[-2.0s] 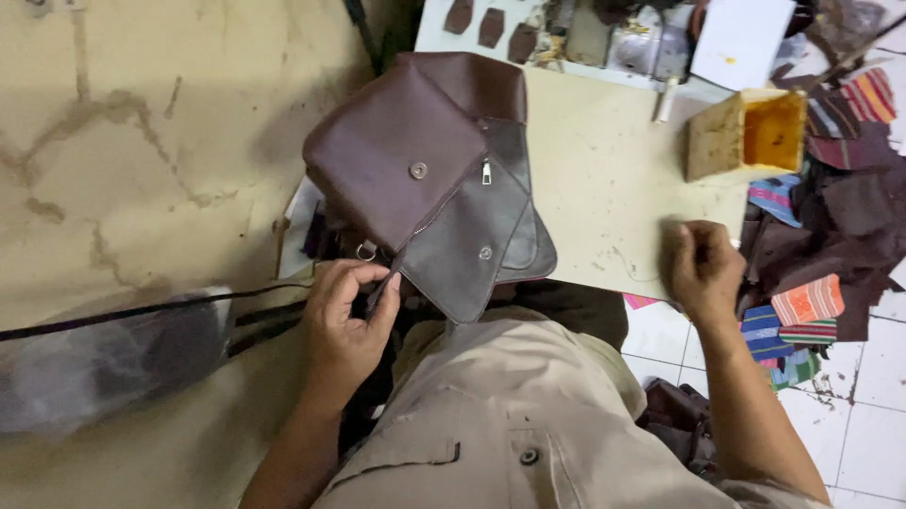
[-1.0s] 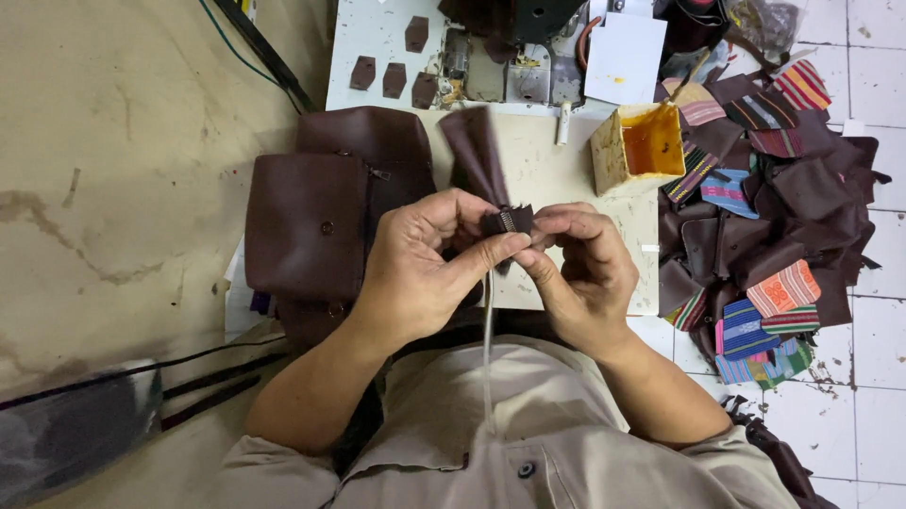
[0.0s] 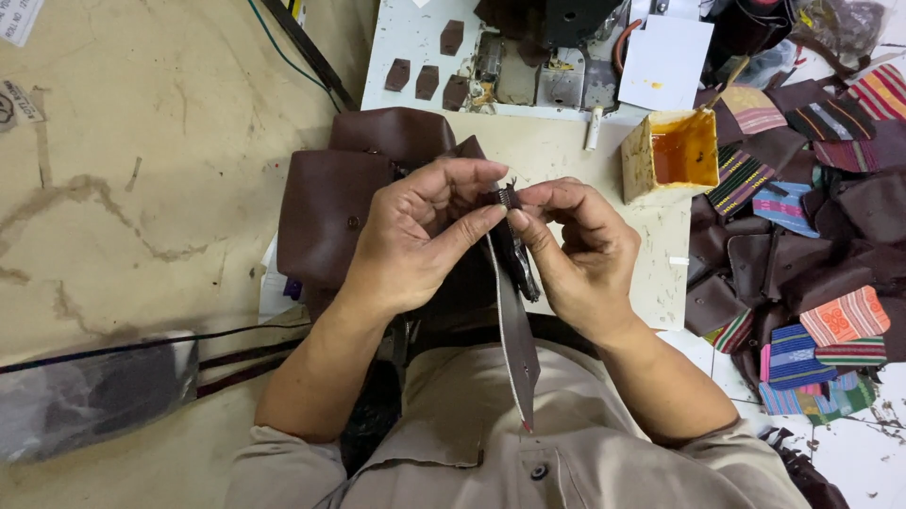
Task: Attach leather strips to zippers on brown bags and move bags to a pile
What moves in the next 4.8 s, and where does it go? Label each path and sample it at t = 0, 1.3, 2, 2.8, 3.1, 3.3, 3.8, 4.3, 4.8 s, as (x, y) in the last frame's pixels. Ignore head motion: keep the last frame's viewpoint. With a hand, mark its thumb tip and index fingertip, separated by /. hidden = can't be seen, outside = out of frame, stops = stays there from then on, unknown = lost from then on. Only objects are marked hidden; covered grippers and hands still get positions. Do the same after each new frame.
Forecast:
brown leather zipper bag with flap: (507, 262) (538, 237) (511, 249) (532, 280) (506, 287) (505, 281) (516, 278) (518, 281) (512, 277)
left hand: (505, 211)/(504, 171) (553, 248)/(521, 167) (489, 228)/(484, 212) (513, 234)/(506, 213) (519, 230)/(520, 217) (516, 228)/(516, 213) (513, 225)/(513, 208) stops
right hand: (512, 213)/(524, 195) (548, 225)/(561, 214) (573, 255)/(578, 216) (545, 228)/(536, 213) (533, 241)/(540, 226) (527, 230)/(541, 219) (535, 217)/(540, 218) (534, 219)/(546, 224) (535, 218)/(545, 216)

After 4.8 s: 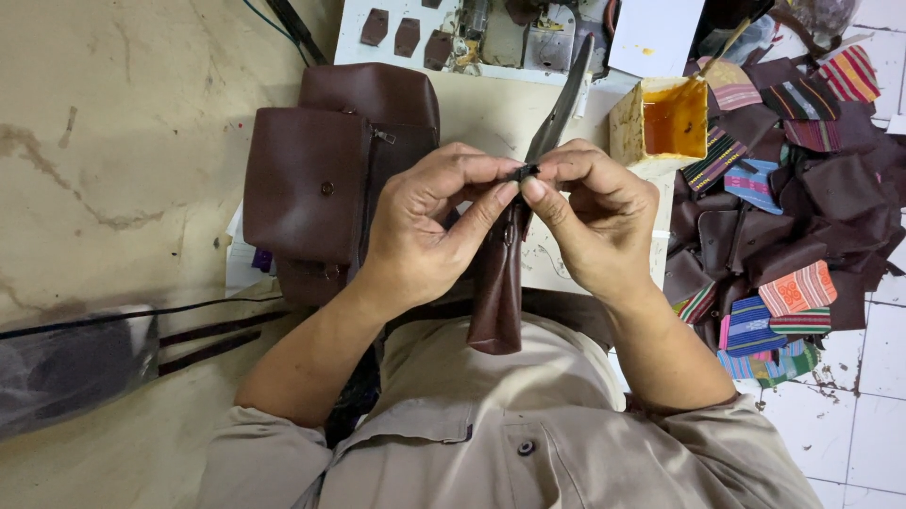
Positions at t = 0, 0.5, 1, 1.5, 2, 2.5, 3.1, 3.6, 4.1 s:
left hand: (511, 190)/(516, 170) (527, 203)/(523, 163) (500, 194)/(502, 165) (509, 201)/(510, 167) (510, 183)/(511, 165) (514, 179)/(514, 163) stops

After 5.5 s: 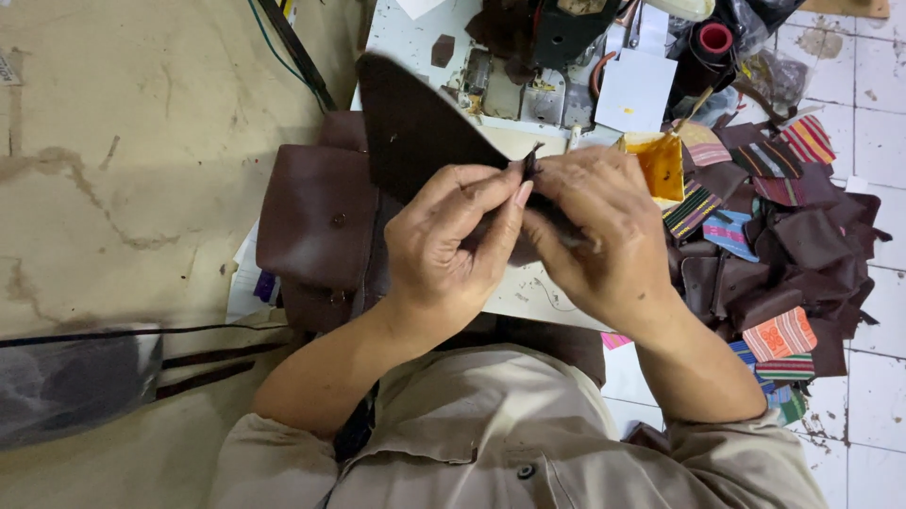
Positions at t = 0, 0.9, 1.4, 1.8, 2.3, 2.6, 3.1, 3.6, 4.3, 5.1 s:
brown leather zipper bag with flap: (460, 163) (496, 241) (480, 236) (486, 265) (475, 211) (496, 195) (491, 194) (507, 211) (531, 223) (537, 219)
small brown leather tab: (445, 102) (445, 102) (445, 102) (445, 102) (445, 102) (440, 99) (446, 104) (527, 85) (558, 170) (572, 174)
left hand: (524, 194)/(525, 173) (511, 208)/(510, 202) (507, 201)/(502, 205) (493, 231)/(492, 234) (512, 268)/(509, 232) (549, 252)/(544, 243) (512, 203)/(500, 199) (535, 210)/(529, 205) (558, 231)/(541, 208) (567, 229)/(556, 229)
right hand: (518, 212)/(531, 186) (516, 219)/(512, 217) (506, 228)/(502, 233) (506, 267)/(497, 260) (459, 95)/(458, 90) (450, 98)/(460, 87) (453, 104)/(449, 91) (551, 72)/(558, 41) (573, 153)/(532, 130) (586, 153)/(549, 129)

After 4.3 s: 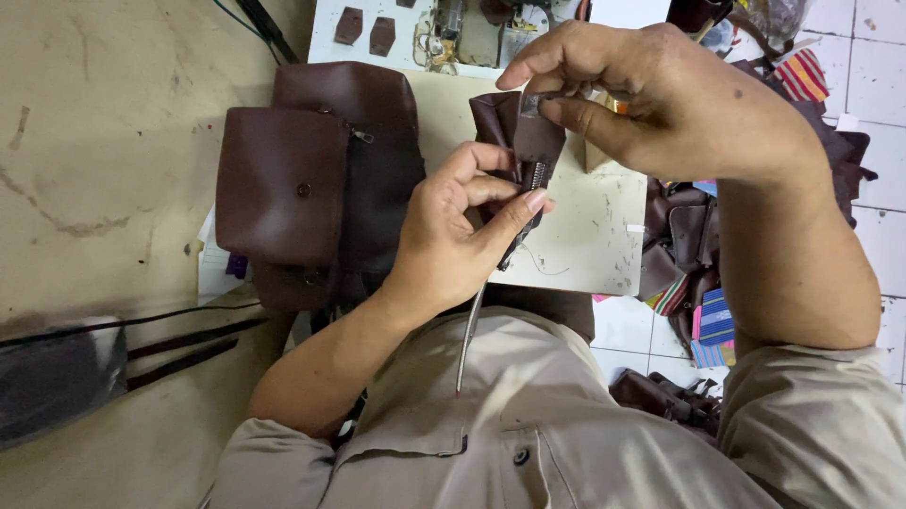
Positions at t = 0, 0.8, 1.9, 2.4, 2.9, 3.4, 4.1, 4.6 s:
small brown leather tab: (538, 130) (553, 134) (551, 132) (541, 151) (543, 149) (536, 160) stops
left hand: (541, 199)/(520, 173) (550, 196)/(538, 197) (546, 195)/(531, 206) (548, 198)/(537, 202) (545, 197)/(538, 200) (544, 192)/(534, 204) (545, 191)/(537, 198) (546, 192)/(543, 193)
right hand: (555, 106)/(507, 80) (571, 106)/(527, 77) (579, 80)/(537, 81) (560, 160)/(533, 145) (561, 137)/(560, 174) (540, 171)/(534, 158) stops

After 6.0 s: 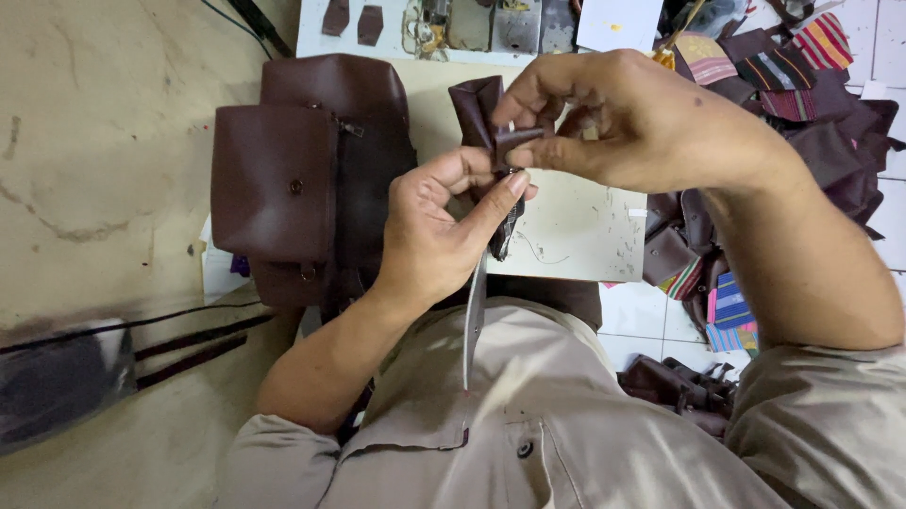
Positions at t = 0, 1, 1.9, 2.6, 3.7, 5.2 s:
brown leather zipper bag with flap: (495, 184) (488, 188) (485, 189) (490, 190) (496, 194) (517, 200)
small brown leather tab: (518, 146) (507, 143) (495, 146) (500, 146) (515, 162) (542, 180)
left hand: (525, 182)/(520, 177) (500, 174)/(494, 186) (487, 172)/(481, 166) (484, 178)/(486, 162) (497, 187)/(494, 170) (521, 202)/(522, 185)
right hand: (518, 157)/(504, 130) (513, 162)/(524, 169) (548, 199)/(555, 134) (536, 259)/(520, 173) (570, 272)/(569, 274) (556, 188)/(557, 194)

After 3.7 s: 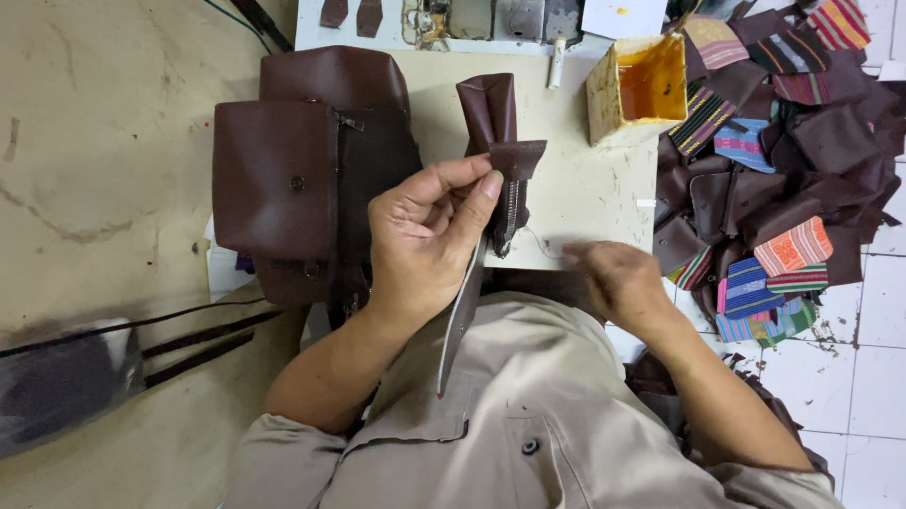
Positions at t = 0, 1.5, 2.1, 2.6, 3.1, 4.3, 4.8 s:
brown leather zipper bag with flap: (498, 191) (520, 197) stops
small brown leather tab: (517, 158) (545, 175) (547, 174) (543, 174) (543, 187) stops
left hand: (499, 184)/(495, 166) (524, 199)/(525, 181) (532, 189)/(528, 188) (528, 186)/(531, 193) (534, 175)/(538, 186) (522, 188)/(530, 196) (519, 188)/(522, 202)
right hand: (576, 268)/(575, 270) (560, 183)/(561, 189) (548, 193)/(558, 204) (562, 173)/(560, 195) (567, 171)/(562, 200) (538, 192)/(552, 177) (578, 189)/(628, 134)

